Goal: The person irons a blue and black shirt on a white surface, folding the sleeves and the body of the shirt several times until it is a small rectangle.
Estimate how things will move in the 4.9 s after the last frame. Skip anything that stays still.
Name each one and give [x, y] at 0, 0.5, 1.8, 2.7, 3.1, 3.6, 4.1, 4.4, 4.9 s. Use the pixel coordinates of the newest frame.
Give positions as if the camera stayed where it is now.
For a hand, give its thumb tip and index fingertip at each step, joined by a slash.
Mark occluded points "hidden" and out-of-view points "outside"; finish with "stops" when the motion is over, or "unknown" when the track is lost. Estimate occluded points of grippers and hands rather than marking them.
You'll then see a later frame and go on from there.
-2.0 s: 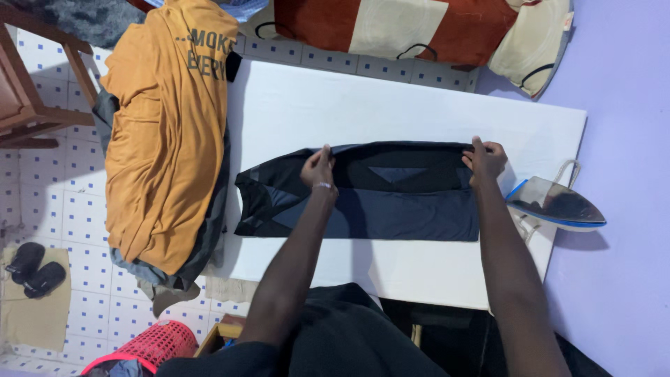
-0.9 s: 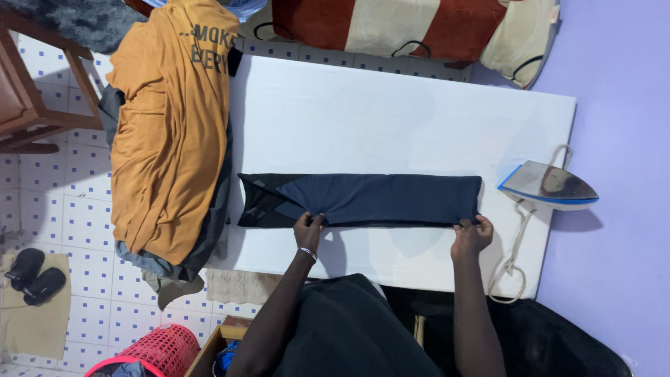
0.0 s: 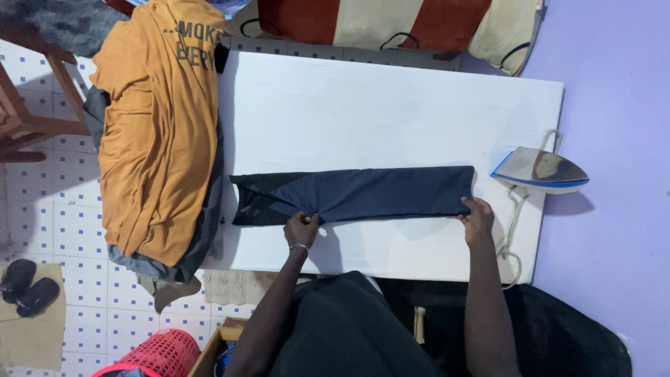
left hand: [317, 215]/[310, 220] [317, 215]/[309, 217] [247, 192]/[234, 183] [297, 199]/[288, 172] [307, 200]/[298, 171] [357, 200]/[360, 172] stops
right hand: [476, 195]/[474, 194] [464, 204]/[476, 196] [319, 225]/[294, 203] [324, 207]/[335, 184] [339, 227]/[348, 202] [360, 196]/[371, 171] [422, 191]/[443, 169] [449, 184]/[470, 165] [465, 185]/[486, 167]

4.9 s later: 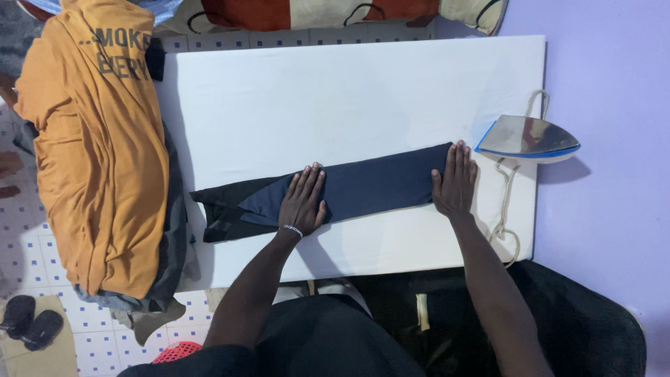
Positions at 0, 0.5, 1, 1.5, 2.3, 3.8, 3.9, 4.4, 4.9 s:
blue and black shirt: [331, 192] [331, 192] [331, 192] [331, 192] [318, 196] [336, 184] [337, 184] [340, 183] [342, 193]
left hand: [322, 202]/[320, 170] [322, 201]/[320, 170] [320, 198]/[317, 167] [240, 202]/[219, 180] [224, 231]/[202, 215] [233, 219]/[236, 203] [233, 218]/[236, 205] [235, 222]/[234, 194] [266, 235]/[258, 198]
right hand: [435, 170]/[455, 147] [410, 187]/[428, 163] [433, 180]/[448, 157] [435, 181]/[450, 158] [360, 213]/[361, 193] [262, 210]/[261, 188] [264, 205]/[264, 185] [260, 194]/[264, 182] [256, 190]/[261, 192]

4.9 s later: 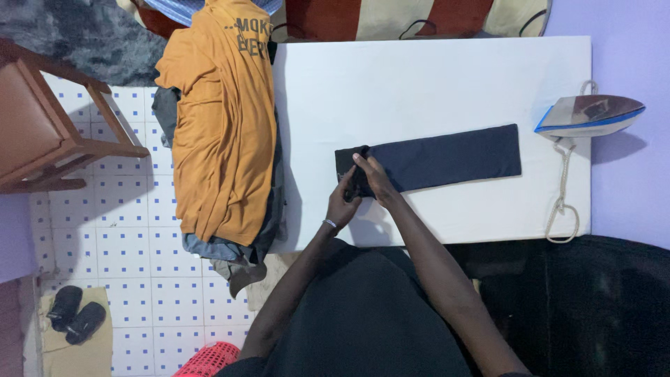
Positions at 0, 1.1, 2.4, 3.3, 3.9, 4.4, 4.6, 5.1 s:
left hand: [358, 200]/[353, 166] [376, 198]/[385, 182] [357, 178]/[351, 152] [376, 210]/[383, 185] [347, 181]/[334, 178] [354, 172]/[345, 177] [357, 175]/[349, 174] [365, 174]/[352, 160]
right hand: [356, 156]/[353, 162] [379, 152]/[391, 143] [361, 171]/[370, 145] [390, 205]/[391, 188] [371, 182]/[371, 167] [373, 178]/[374, 161] [372, 178]/[372, 159] [364, 171]/[360, 152]

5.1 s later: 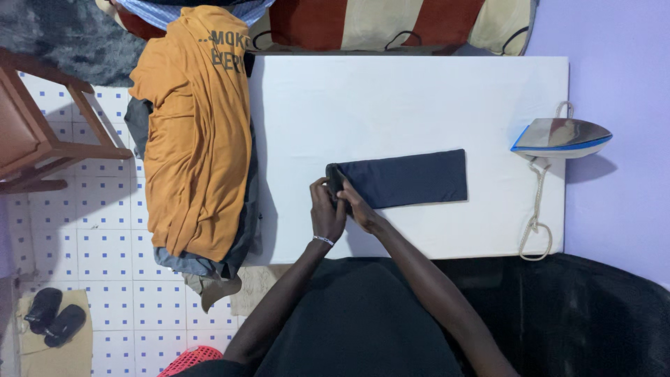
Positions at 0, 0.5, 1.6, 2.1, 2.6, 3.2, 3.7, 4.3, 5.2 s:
blue and black shirt: [396, 181] [395, 181] [398, 180] [397, 177] [400, 177] [400, 176] [397, 181] [372, 192] [366, 189]
left hand: [341, 197]/[327, 181] [339, 194]/[339, 185] [339, 167]/[339, 165] [358, 186]/[356, 161] [356, 187]/[356, 163] [356, 193]/[353, 161] [342, 192]/[326, 186] [322, 198]/[311, 198] [353, 197]/[355, 170]
right hand: [339, 193]/[337, 171] [368, 174]/[358, 180] [368, 172]/[379, 167] [359, 184]/[362, 162] [358, 186]/[363, 162] [361, 188]/[367, 164] [357, 195]/[368, 168] [333, 209]/[345, 182] [373, 188]/[387, 165]

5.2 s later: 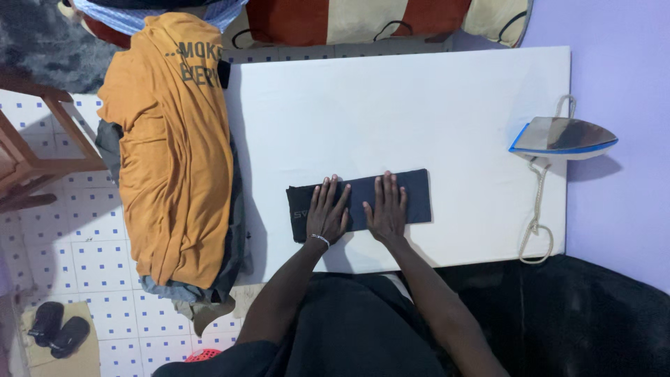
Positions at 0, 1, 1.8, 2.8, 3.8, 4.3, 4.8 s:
left hand: [346, 212]/[347, 184] [336, 225]/[327, 200] [309, 215]/[302, 212] [327, 217]/[322, 201] [337, 210]/[334, 213] [342, 213]/[335, 192] [346, 216]/[344, 188]
right hand: [366, 203]/[380, 179] [407, 198]/[429, 179] [324, 223]/[338, 196] [367, 195]/[361, 196] [360, 191]/[364, 186] [364, 199]/[371, 183] [350, 213]/[360, 186]

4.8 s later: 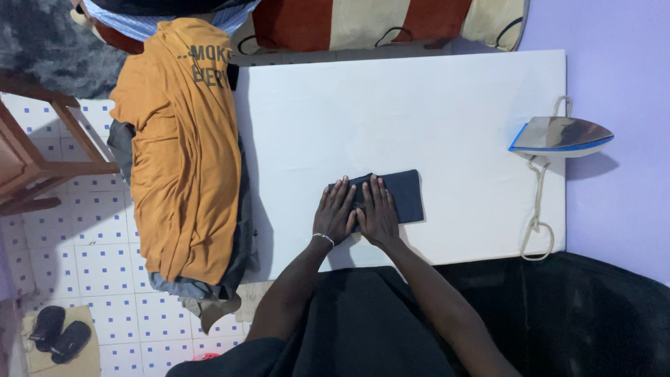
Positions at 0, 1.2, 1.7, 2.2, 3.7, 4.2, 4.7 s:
blue and black shirt: [374, 198] [378, 201] [361, 211] [354, 215] [338, 216] [331, 212] [330, 211]
left hand: [354, 213]/[351, 185] [351, 207]/[341, 208] [352, 220]/[340, 206] [333, 216]/[334, 204] [330, 225]/[327, 203] [318, 223]/[319, 200] [322, 219]/[307, 197]
right hand: [358, 209]/[367, 183] [367, 211]/[377, 189] [361, 202]/[353, 192] [377, 193]/[352, 199] [348, 212]/[350, 202] [344, 222]/[340, 213] [338, 220]/[346, 200]

